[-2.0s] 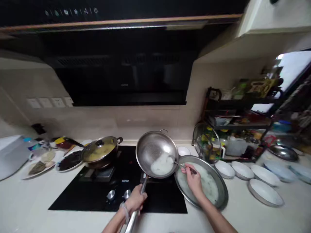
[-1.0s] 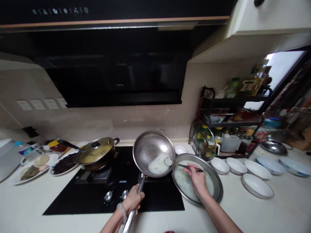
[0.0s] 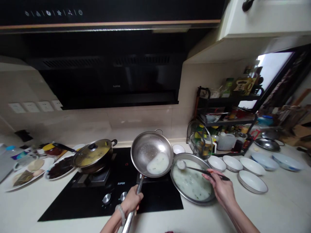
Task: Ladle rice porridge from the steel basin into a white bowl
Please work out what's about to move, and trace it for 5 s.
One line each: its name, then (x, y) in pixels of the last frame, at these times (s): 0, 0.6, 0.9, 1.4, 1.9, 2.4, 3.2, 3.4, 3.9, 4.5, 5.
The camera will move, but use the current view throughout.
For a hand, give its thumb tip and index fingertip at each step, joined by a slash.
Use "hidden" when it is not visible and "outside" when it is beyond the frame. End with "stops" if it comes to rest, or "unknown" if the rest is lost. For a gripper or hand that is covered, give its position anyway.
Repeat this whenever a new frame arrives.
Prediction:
steel ladle with dark handle: (201, 171) (206, 181) (202, 178) (177, 161) (178, 162) (180, 164) (184, 166) (186, 167) (189, 170) (192, 171) (203, 173)
right hand: (210, 170)/(211, 172) (212, 183)/(211, 181) (208, 188)/(205, 182) (181, 163)/(178, 161) (184, 160)/(183, 161) (187, 162)/(187, 162) (191, 163)/(192, 164) (193, 164)/(193, 165) (197, 166)/(197, 168) (200, 168)/(200, 170) (211, 171)/(212, 173)

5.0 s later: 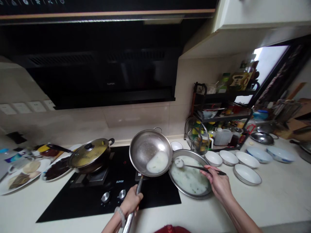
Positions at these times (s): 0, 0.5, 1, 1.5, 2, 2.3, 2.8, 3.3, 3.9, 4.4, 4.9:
steel ladle with dark handle: (199, 168) (201, 172) (185, 161) (173, 161) (177, 161) (178, 161) (183, 163) (190, 165) (203, 170) (196, 167) (171, 163)
right hand: (208, 166)/(208, 168) (206, 176)/(204, 173) (191, 161)/(189, 159) (177, 160)/(175, 159) (183, 158)/(182, 158) (185, 158)/(184, 159) (190, 160)/(190, 161) (198, 163)/(198, 164) (210, 169)/(210, 169) (203, 177)/(200, 172) (176, 165)/(173, 163)

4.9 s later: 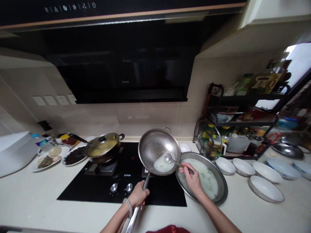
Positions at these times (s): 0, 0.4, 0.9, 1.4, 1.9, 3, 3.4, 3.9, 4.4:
steel ladle with dark handle: (179, 164) (182, 165) (185, 165) (188, 165) (195, 167) (210, 179) (211, 171) (181, 160) (183, 160)
right hand: (184, 166)/(181, 165) (188, 164)/(186, 163) (192, 163)/(191, 163) (196, 164)/(196, 164) (204, 166)/(204, 166) (213, 192)/(212, 186) (221, 174)/(221, 174) (185, 163)/(182, 161) (190, 159)/(188, 159)

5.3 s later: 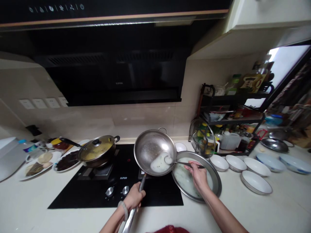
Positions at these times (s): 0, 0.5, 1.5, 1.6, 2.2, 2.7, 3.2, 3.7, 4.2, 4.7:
steel ladle with dark handle: (184, 164) (187, 164) (208, 173) (205, 174) (200, 166) (175, 160) (177, 161) (180, 161) stops
right hand: (191, 161)/(191, 162) (195, 162)/(195, 163) (214, 174)/(213, 173) (210, 181)/(208, 177) (208, 167)/(207, 167) (179, 161)/(176, 160) (184, 159)/(182, 159) (186, 160)/(185, 160) stops

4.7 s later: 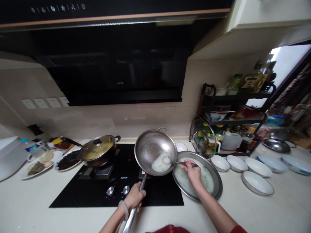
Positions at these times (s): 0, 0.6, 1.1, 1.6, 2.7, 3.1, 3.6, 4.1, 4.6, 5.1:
steel ladle with dark handle: (180, 162) (181, 163) (182, 163) (189, 167) (207, 177) (208, 172) (179, 163) (177, 163) (181, 163) (184, 164)
right hand: (187, 161)/(186, 161) (188, 161)/(186, 161) (190, 161)/(189, 162) (197, 164)/(197, 165) (212, 188)/(210, 183) (217, 175)/(217, 175) (184, 165)/(181, 164) (183, 162)/(182, 162) (188, 162)/(187, 162) (191, 162)/(190, 163)

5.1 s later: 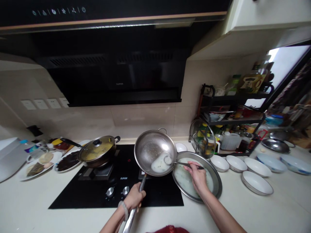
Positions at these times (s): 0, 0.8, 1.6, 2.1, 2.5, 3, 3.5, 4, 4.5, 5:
steel ladle with dark handle: (183, 164) (196, 170) (206, 179) (194, 170) (177, 164) (177, 165) (180, 165) (183, 166) (194, 169) (209, 175)
right hand: (191, 162)/(190, 163) (205, 169)/(206, 170) (210, 192)/(207, 187) (204, 170)/(202, 170) (181, 167)/(178, 166) (183, 164)/(182, 163) (187, 164)/(187, 164) (191, 164)/(191, 165) (204, 169)/(204, 170) (218, 176)/(218, 176)

